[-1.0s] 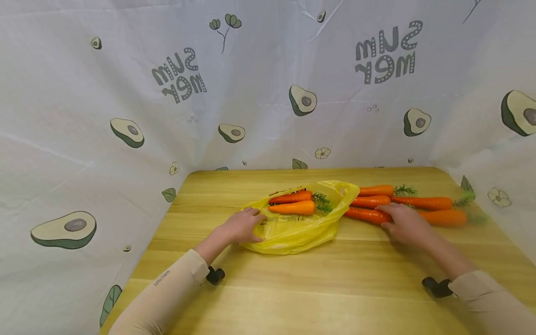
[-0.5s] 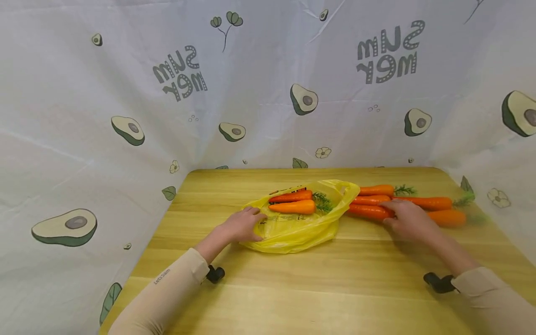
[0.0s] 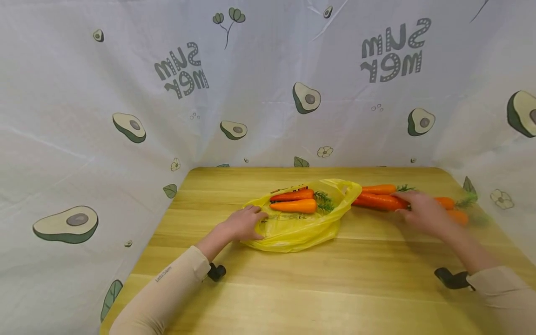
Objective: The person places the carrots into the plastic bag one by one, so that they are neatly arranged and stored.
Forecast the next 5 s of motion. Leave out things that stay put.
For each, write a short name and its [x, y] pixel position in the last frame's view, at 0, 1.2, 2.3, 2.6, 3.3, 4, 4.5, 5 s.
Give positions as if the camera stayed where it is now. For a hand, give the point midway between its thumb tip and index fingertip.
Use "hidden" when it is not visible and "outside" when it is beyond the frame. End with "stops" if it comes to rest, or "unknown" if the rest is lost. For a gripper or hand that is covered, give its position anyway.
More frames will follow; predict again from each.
glossy red-orange carrot: [380, 202] [379, 178] [317, 190] [302, 193] [286, 199] [294, 211] stops
right hand: [406, 204] [405, 183] [341, 191] [327, 194] [307, 199] [315, 210] [317, 216] [317, 217]

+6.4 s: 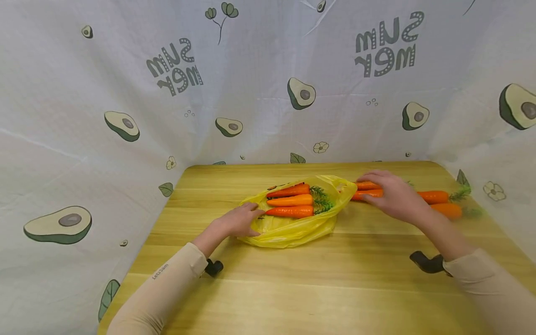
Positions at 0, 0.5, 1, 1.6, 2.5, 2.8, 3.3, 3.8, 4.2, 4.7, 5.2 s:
orange carrot with green leaves: [446, 210] [446, 210] [446, 210] [446, 210] [410, 207] [406, 207] [407, 208] [407, 208] [403, 205] [401, 201] [388, 194]
right hand: [370, 192] [397, 191] [415, 196] [427, 203] [442, 211] [435, 211] [440, 213] [442, 214] [437, 212] [438, 207] [432, 200]

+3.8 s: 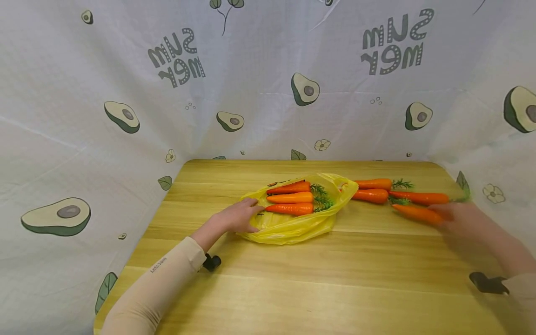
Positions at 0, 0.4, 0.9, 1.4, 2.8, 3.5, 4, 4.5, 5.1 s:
orange carrot with green leaves: [420, 214] [418, 212] [418, 207] [411, 199] [344, 187] [312, 191] [297, 199] [289, 208] [280, 215]
right hand: [442, 215] [437, 213] [439, 209] [434, 201] [366, 187] [334, 192] [317, 197] [309, 204] [300, 215]

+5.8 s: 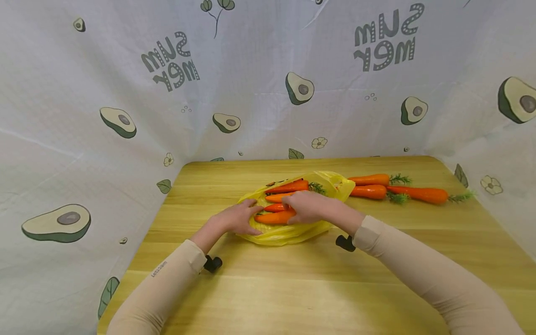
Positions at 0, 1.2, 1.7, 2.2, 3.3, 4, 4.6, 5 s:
orange carrot with green leaves: [277, 218] [286, 220] stops
right hand: [294, 218] [312, 223] [317, 223] [314, 210] [362, 174] [380, 181] [382, 189] [383, 192]

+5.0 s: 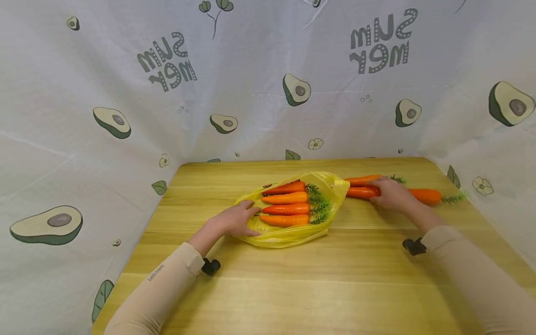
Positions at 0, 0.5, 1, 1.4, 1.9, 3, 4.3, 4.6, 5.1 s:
glossy red-orange carrot: [363, 192] [362, 193] [363, 194] [366, 191] [369, 186] [363, 171] [307, 176] [295, 180] [277, 188]
right hand: [379, 193] [380, 191] [382, 193] [385, 192] [389, 187] [386, 172] [329, 176] [317, 181] [297, 188]

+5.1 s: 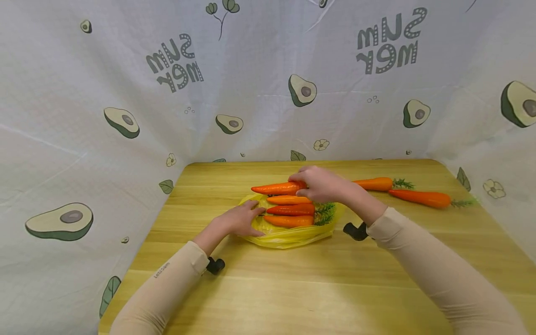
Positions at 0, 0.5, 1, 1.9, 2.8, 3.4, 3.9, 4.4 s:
right hand: [302, 189] [301, 193] [309, 189] [310, 187] [310, 187] [317, 186] stops

